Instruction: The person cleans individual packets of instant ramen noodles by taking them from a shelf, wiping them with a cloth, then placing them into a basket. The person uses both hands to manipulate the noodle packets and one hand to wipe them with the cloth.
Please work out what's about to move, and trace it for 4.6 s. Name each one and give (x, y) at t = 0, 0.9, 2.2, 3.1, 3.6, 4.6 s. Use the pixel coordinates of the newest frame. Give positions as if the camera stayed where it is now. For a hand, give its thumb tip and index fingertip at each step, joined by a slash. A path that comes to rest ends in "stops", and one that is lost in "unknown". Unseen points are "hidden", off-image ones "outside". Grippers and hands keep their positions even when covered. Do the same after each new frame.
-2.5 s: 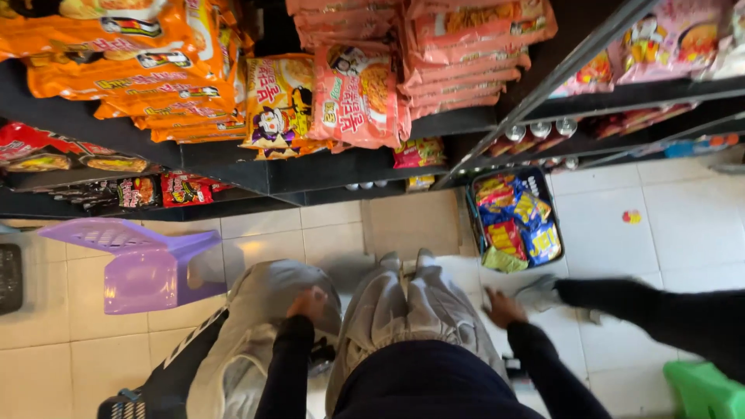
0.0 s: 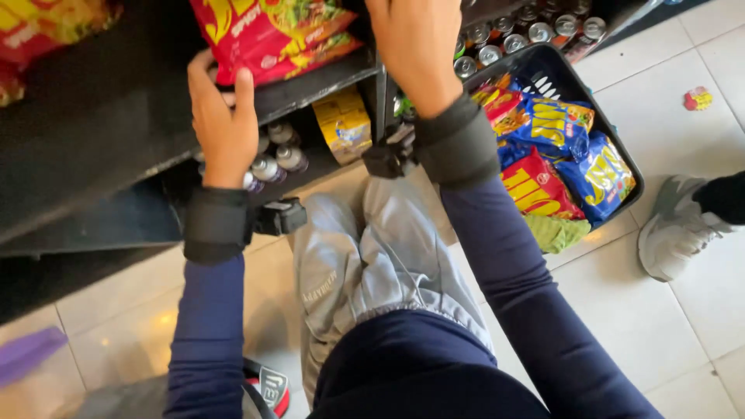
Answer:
red Jin ramen packet: (501, 105) (489, 101) (257, 26) outside outside outside
left hand: (246, 68)/(212, 48) (226, 65)/(220, 74) (258, 90)/(171, 46) (251, 18)/outside (253, 5)/outside (481, 138)/(480, 128)
right hand: outside (459, 110)/(485, 86) (322, 51)/outside outside outside (508, 137)/(533, 108)

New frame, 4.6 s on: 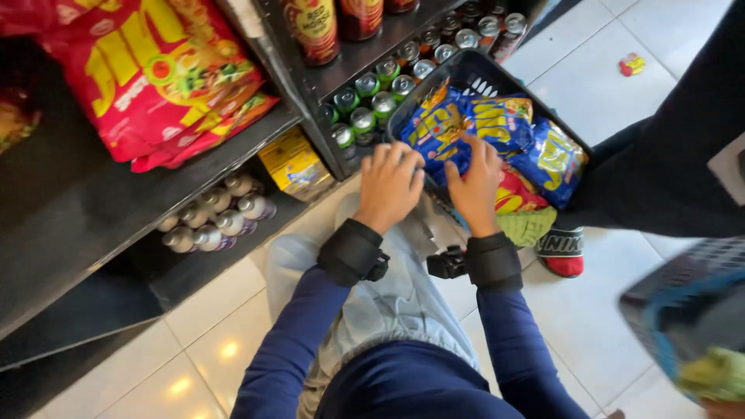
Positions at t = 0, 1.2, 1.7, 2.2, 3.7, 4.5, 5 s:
red Jin ramen packet: (516, 192) hidden (271, 202) (204, 265) (192, 262) (208, 199) (194, 96)
left hand: (421, 171)/(418, 162) (445, 136)/(438, 105) (262, 228)/(220, 197) (159, 310)/(157, 306) (69, 380)/(68, 380) (68, 278)/(70, 261) (176, 160)/(85, 119)

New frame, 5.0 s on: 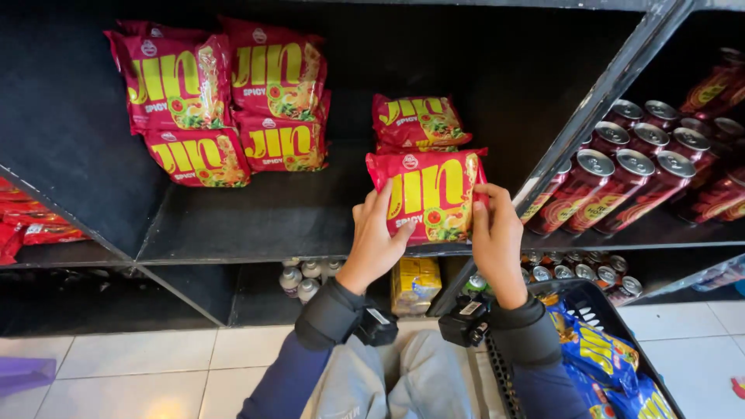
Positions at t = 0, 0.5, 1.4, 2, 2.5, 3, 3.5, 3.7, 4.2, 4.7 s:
red Jin ramen packet: (428, 198) (425, 173) (446, 196) (421, 177) stops
red Jin ramen packet: (172, 81) (172, 81) (172, 81) (172, 81) (172, 81) (172, 81) (172, 81) (174, 95) (186, 94) (197, 95)
red Jin ramen packet: (275, 72) (275, 72) (275, 72) (275, 72) (275, 72) (275, 72) (275, 72) (275, 72) (277, 85) (276, 93)
left hand: (411, 223)/(389, 180) (422, 183)/(406, 156) (469, 231)/(464, 201) (558, 348)/(551, 349) (526, 348)/(519, 350) (365, 273)/(357, 263) (223, 151)/(171, 129) (215, 132)/(144, 101) (217, 125)/(119, 90) (221, 125)/(146, 106)
right hand: (481, 199)/(481, 192) (457, 189)/(468, 155) (471, 259)/(481, 229) (590, 372)/(613, 356) (547, 371)/(557, 351) (434, 311)/(443, 281) (277, 174)/(291, 140) (278, 147)/(304, 117) (290, 118)/(308, 108) (293, 116)/(302, 105)

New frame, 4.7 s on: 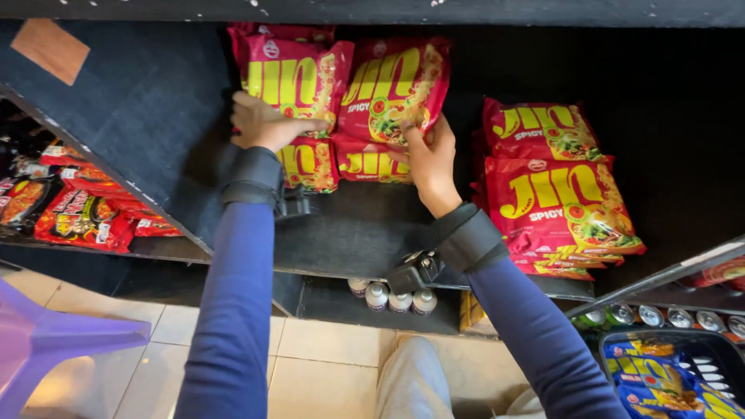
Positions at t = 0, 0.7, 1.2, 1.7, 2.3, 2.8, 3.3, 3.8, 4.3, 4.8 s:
green cloth: outside outside outside outside outside outside outside outside outside (411, 408)
red Jin ramen packet: (293, 84) (286, 92) (311, 193) (293, 222) (333, 330) (391, 368) (438, 341) (394, 351) (357, 414) (369, 407)
red Jin ramen packet: (393, 91) (422, 161) (426, 218) (440, 269) (440, 269) hidden hidden hidden hidden hidden
left hand: (320, 122)/(246, 97) (303, 120)/(264, 112) (288, 207)/(292, 203) (296, 259)/(309, 247) (336, 413)/(328, 356) outside/(384, 395) outside/(394, 401) outside outside outside
right hand: (407, 120)/(417, 106) (461, 186)/(454, 173) (453, 235)/(454, 222) (439, 266)/(497, 248) outside outside outside outside outside (411, 411)/(414, 370)

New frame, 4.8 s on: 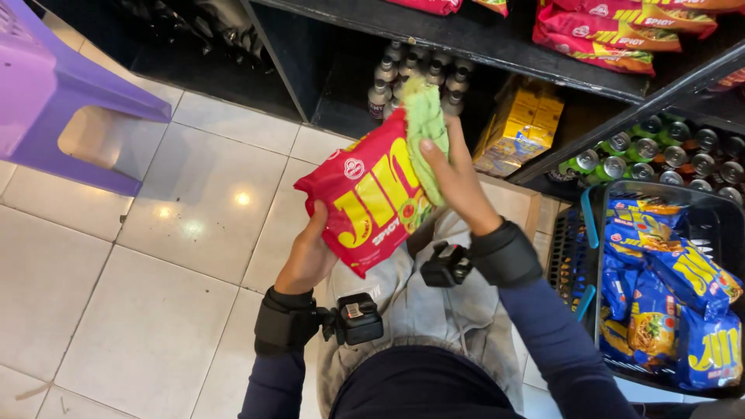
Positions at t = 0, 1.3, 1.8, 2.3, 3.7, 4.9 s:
black shopping basket: (666, 289) (666, 289) (708, 313) (668, 311) (553, 201) (248, 208)
green cloth: (425, 130) (681, 189) outside (688, 404) (676, 321) (299, 162)
red Jin ramen packet: (372, 192) (485, 186) (239, 205) stops
left hand: (319, 198)/(351, 182) (469, 168)/(472, 165) (614, 249)/(634, 233) (608, 219)/(619, 187) (388, 201)/(363, 167) unknown
right hand: (422, 144)/(430, 117) (581, 202)/(583, 187) (675, 334)/(705, 359) (631, 391)/(642, 417) (692, 326)/(691, 302) (315, 179)/(320, 169)

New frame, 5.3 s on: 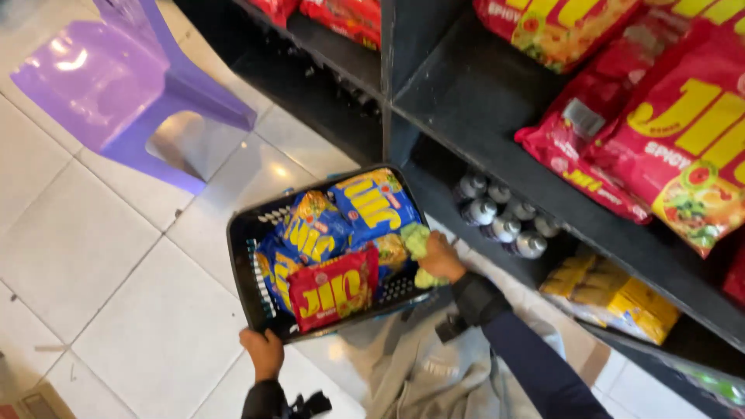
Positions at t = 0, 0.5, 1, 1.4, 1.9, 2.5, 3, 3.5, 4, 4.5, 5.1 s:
green cloth: (419, 250) (479, 281) outside outside (661, 274) (669, 308) (632, 328) (703, 326) (661, 335) (507, 364) (490, 258)
red Jin ramen packet: (681, 134) (681, 134) (716, 93) (677, 109) (600, 203) (554, 246) (545, 256) (524, 254) (508, 256) (458, 274) (446, 289)
left hand: (268, 332)/(253, 330) (281, 288)/(249, 282) (654, 134)/(650, 105) (624, 147)/(614, 149) (568, 280)/(588, 261) (526, 327)/(550, 305) (510, 327)/(536, 304) (488, 320)/(518, 295) (450, 271)/(462, 260) (455, 288)/(469, 270) (447, 317)/(450, 274)
right hand: (419, 262)/(432, 240) (481, 294)/(505, 251) outside outside (644, 300)/(671, 272) (646, 325)/(683, 308) (603, 353)/(641, 341) (734, 341)/(737, 310) (615, 339)/(629, 315) (508, 391)/(509, 358) (490, 286)/(492, 253)

